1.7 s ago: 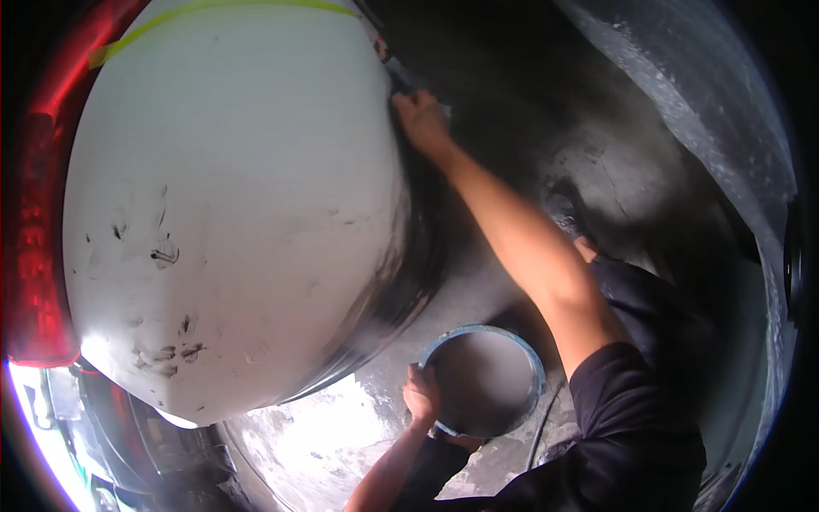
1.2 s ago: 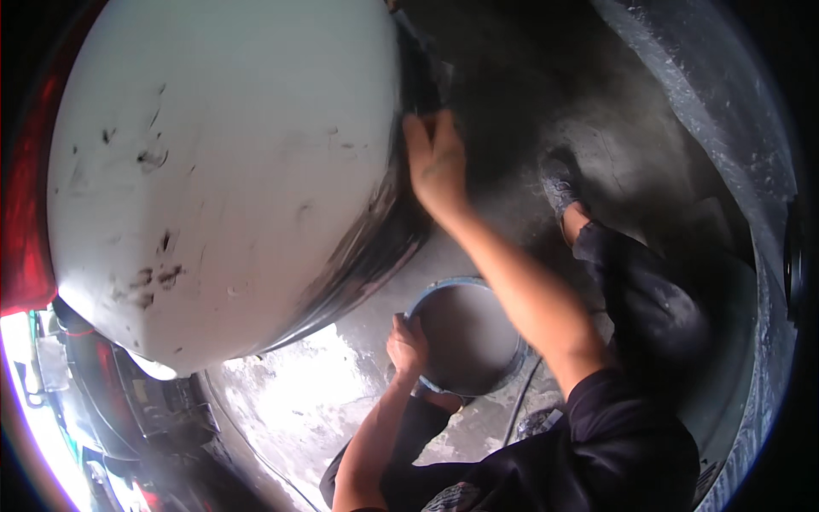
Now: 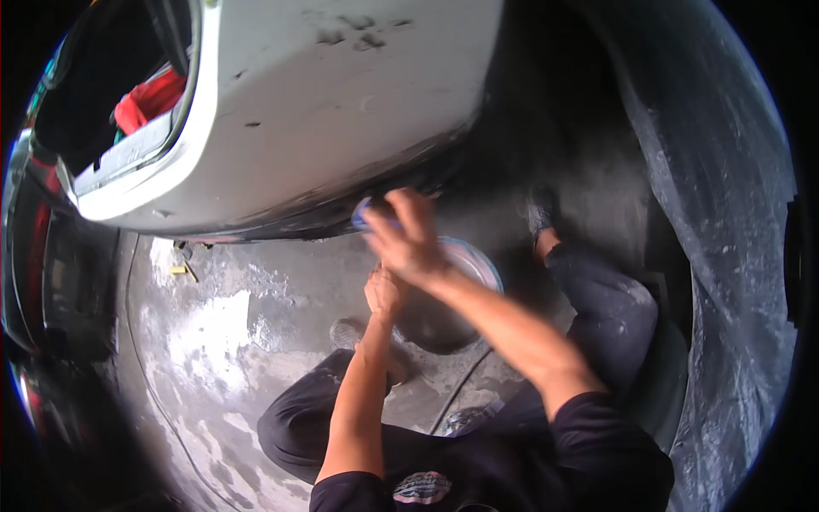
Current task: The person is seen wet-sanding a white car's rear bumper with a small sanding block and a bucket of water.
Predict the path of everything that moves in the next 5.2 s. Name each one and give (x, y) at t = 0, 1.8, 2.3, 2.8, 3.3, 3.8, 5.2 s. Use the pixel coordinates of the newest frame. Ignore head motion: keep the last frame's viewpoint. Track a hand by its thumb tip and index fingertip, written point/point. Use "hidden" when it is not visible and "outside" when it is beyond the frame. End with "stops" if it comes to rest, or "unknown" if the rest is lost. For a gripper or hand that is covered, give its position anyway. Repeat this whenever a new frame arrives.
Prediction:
small blue and pink sanding block with sandpaper: (372, 212) (248, 232) (389, 232) (351, 232) (268, 228) (423, 177) (459, 164)
left hand: (399, 267)/(390, 263) (401, 269)/(394, 265) (391, 248)/(374, 234) (346, 239)/(340, 231) (377, 255)/(370, 249) (391, 259)/(394, 269) (383, 258)/(383, 271)
right hand: (370, 228)/(368, 209) (276, 240)/(275, 231) (389, 222)/(367, 199) (357, 237)/(337, 209) (306, 225)/(284, 226) (433, 176)/(409, 177) (468, 173)/(448, 167)

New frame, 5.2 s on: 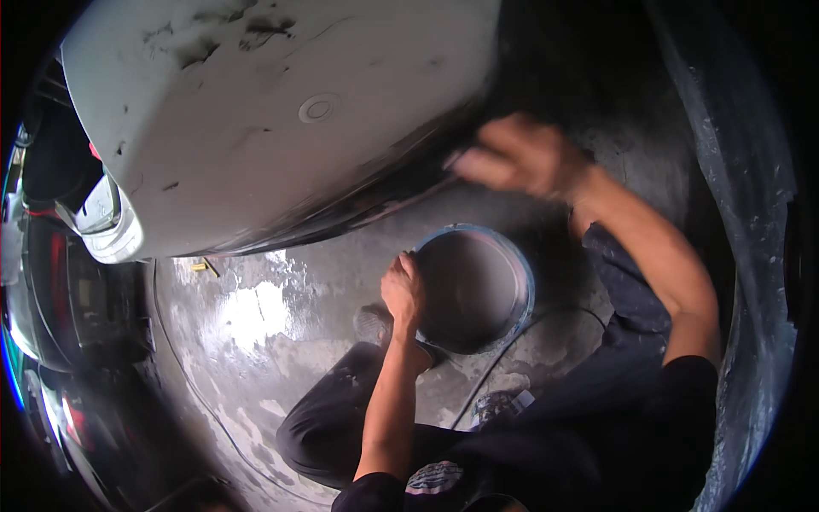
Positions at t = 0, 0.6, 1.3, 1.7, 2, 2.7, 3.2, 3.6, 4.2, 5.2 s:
small blue and pink sanding block with sandpaper: (468, 154) (478, 236) (464, 281) (459, 296) (486, 277) (477, 289) (470, 283) (465, 286) hidden (485, 278)
left hand: (402, 249)/(406, 259) (416, 259)/(405, 246) (464, 284)/(460, 273) (469, 274)/(463, 266) (449, 276)/(440, 262) (446, 286)/(441, 278) (458, 289)/(456, 279) (458, 289)/(461, 277) (465, 288)/(445, 259) (472, 203)/(477, 165)
right hand: (483, 161)/(453, 162) (486, 231)/(478, 199) (479, 287)/(470, 267) (464, 280)/(467, 269) (488, 274)/(477, 268) (485, 287)/(467, 277) (472, 294)/(472, 260) (470, 303)/(461, 277) (474, 302)/(470, 279) (490, 294)/(486, 275)

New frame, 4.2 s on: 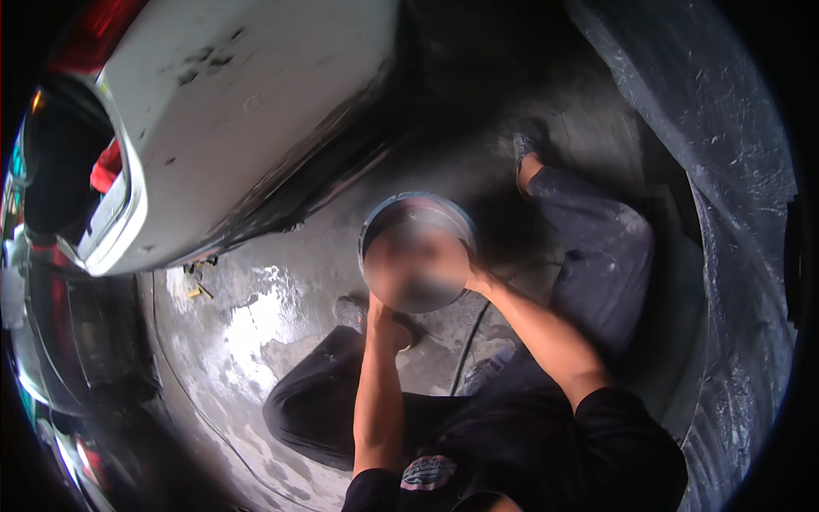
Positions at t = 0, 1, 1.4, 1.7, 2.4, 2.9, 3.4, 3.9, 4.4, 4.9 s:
left hand: (411, 248)/(392, 229) (411, 180)/(407, 146) (427, 163)/(425, 132) (422, 195)/(419, 174) (403, 196)/(406, 214) (417, 153)/(414, 116) (410, 153)/(404, 117) (398, 166)/(395, 132) (379, 197)/(377, 159) (406, 163)/(400, 128)
right hand: (423, 260)/(417, 241) (443, 257)/(436, 240) (441, 257)/(432, 239) (435, 255)/(431, 233) (435, 262)/(437, 239) (432, 261)/(430, 240) (432, 259)/(428, 234) (433, 254)/(431, 234) (436, 253)/(431, 235) (435, 260)/(431, 237)

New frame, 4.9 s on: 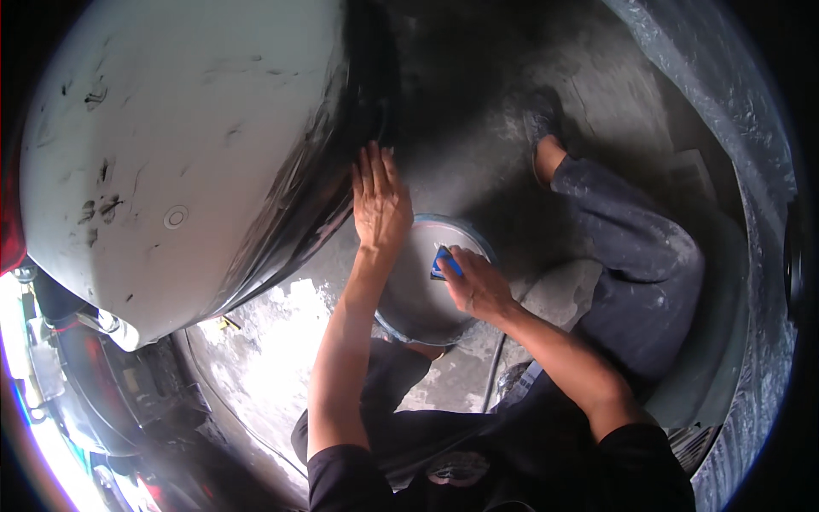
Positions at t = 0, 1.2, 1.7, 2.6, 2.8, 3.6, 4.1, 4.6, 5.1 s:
small blue and pink sanding block with sandpaper: (444, 264) (447, 261) (411, 163) (379, 156) (379, 165) (379, 145) (424, 93) (409, 133) (401, 157)
left hand: (400, 179)/(383, 141) (399, 175)/(390, 138) (387, 236)/(374, 215) (391, 244)/(379, 230) stops
right hand: (453, 280)/(443, 257) (453, 278)/(444, 255) (415, 184)/(412, 154) (384, 173)/(367, 153) (386, 173)/(368, 155) (387, 153)/(373, 130) (419, 109)/(417, 86) (409, 155)/(408, 131) (404, 168)/(400, 150)

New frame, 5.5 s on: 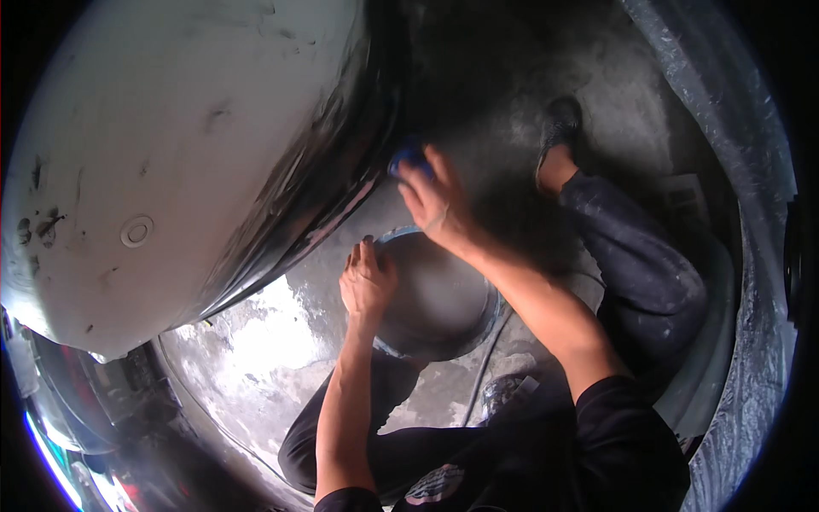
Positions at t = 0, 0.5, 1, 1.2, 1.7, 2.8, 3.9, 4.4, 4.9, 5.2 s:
small blue and pink sanding block with sandpaper: (407, 160) (412, 159) (439, 130) (413, 155) (412, 153) (414, 144) (389, 189) (467, 178) (410, 150) (385, 203)
left hand: (383, 252)/(370, 236) (383, 252)/(369, 236) (383, 251)/(369, 236) (384, 251)/(370, 235) (384, 252)/(369, 235) (382, 253)/(369, 236) (382, 252)/(366, 231) (432, 186)/(417, 149) (374, 265)/(359, 249) (364, 264)/(357, 265)
right hand: (406, 182)/(402, 160) (412, 171)/(407, 149) (424, 153)/(424, 129) (407, 176)/(406, 153) (404, 174)/(404, 152) (402, 170)/(407, 146) (395, 196)/(394, 174) (455, 195)/(467, 168) (389, 182)/(393, 163) (403, 210)/(386, 203)

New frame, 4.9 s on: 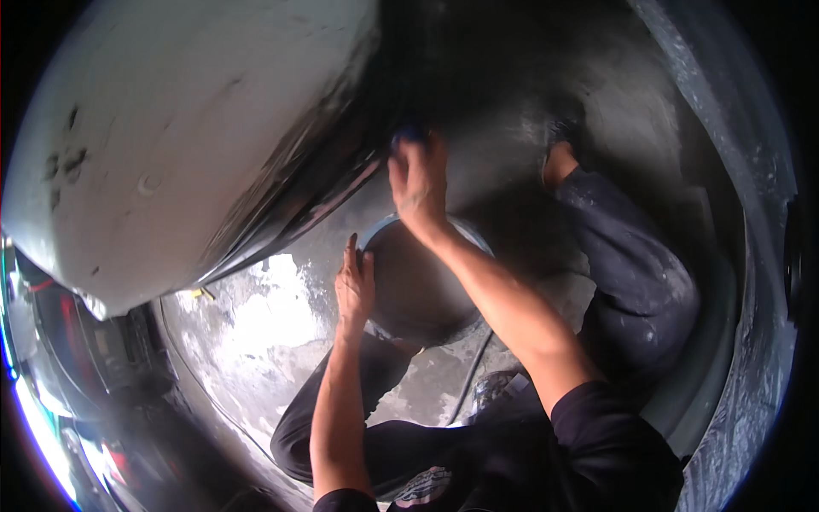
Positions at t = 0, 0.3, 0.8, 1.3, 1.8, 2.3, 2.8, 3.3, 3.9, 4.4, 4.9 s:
small blue and pink sanding block with sandpaper: (408, 138) (382, 188) (370, 180) (371, 180) (322, 227) (315, 234) (344, 218) (344, 206) (335, 209) (342, 213) (317, 242)
left hand: (369, 250)/(357, 234) (360, 248)/(354, 250) (366, 250)/(362, 256) (367, 249)/(362, 254) (373, 249)/(366, 256) stops
right hand: (387, 168)/(391, 150) (399, 196)/(383, 188) (391, 197)/(374, 188) (389, 197)/(374, 189) (345, 236)/(327, 229) (344, 238)/(327, 231) (359, 224)/(346, 217) (358, 218)/(343, 214) (354, 219)/(324, 212) (360, 221)/(340, 217) (345, 243)/(326, 240)

